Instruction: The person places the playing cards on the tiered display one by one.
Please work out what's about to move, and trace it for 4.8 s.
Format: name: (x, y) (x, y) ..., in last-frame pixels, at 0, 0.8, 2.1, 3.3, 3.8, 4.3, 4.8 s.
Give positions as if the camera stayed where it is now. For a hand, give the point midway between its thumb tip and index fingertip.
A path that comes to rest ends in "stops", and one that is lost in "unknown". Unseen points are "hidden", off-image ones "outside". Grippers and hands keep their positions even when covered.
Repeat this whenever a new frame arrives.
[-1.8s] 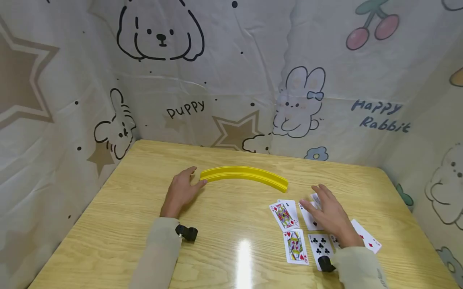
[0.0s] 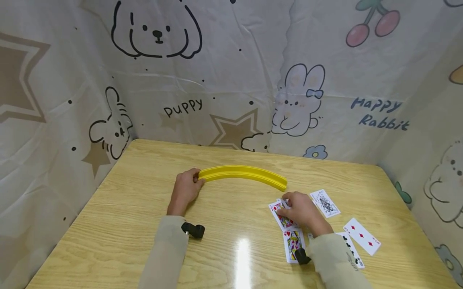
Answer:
jack of diamonds playing card: (283, 214) (282, 215) (280, 209) (263, 188) (258, 182) (253, 177) (247, 174)
right hand: (277, 203) (278, 203) (280, 195) (269, 179) (263, 175) (260, 171) (254, 167)

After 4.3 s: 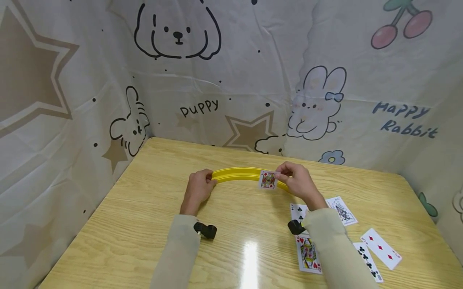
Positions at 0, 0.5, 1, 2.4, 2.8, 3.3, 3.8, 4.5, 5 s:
jack of diamonds playing card: (268, 180) (262, 176) (255, 171) (229, 163) (227, 163) stops
right hand: (274, 174) (268, 170) (261, 165) (236, 157) (233, 156) (232, 157) (230, 158) (237, 158) (248, 163)

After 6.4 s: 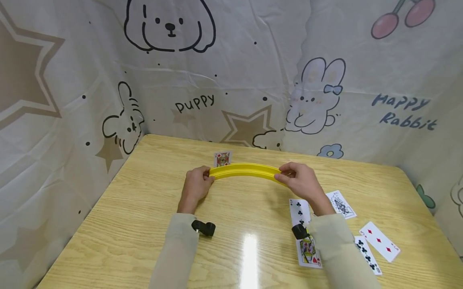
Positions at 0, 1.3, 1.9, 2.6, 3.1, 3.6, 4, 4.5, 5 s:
three of clubs playing card: (300, 213) (300, 213) (300, 213) (300, 213) (301, 211) (302, 210) (302, 207) (298, 205) (287, 197)
right hand: (275, 172) (295, 190) (300, 197) (301, 202) (301, 202) (301, 200) (302, 194) (300, 190) (296, 184)

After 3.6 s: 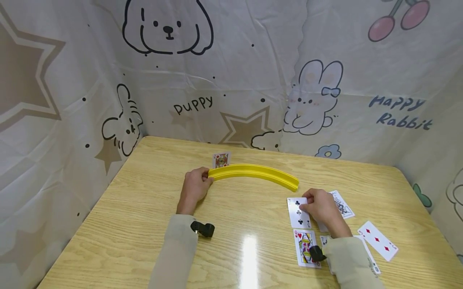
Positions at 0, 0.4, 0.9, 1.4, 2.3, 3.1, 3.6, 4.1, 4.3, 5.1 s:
three of clubs playing card: (299, 212) (298, 207) (295, 203) (287, 194) (275, 184) (261, 178) (252, 175) (245, 173) (240, 172) (228, 169)
right hand: (299, 201) (300, 194) (298, 191) (294, 185) (281, 176) (267, 171) (258, 169) (251, 166) (246, 165) (234, 162)

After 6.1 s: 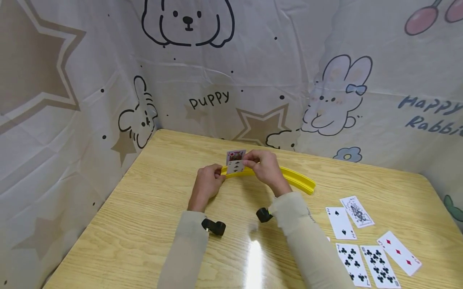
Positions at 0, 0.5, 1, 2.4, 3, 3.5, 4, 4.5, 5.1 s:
right hand: (242, 161) (241, 162) (243, 159) (278, 176) (294, 189) (306, 200) (315, 211) (320, 222) (322, 234)

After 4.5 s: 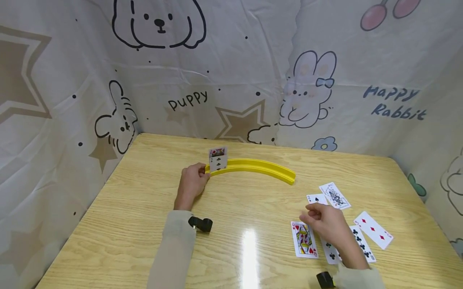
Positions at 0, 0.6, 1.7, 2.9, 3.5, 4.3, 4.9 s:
queen of hearts playing card: (304, 239) (304, 239) (305, 241) (300, 221) (295, 206) (287, 195) (281, 191)
right hand: (300, 210) (303, 221) (304, 225) (304, 207) (301, 198) (293, 189) (288, 184)

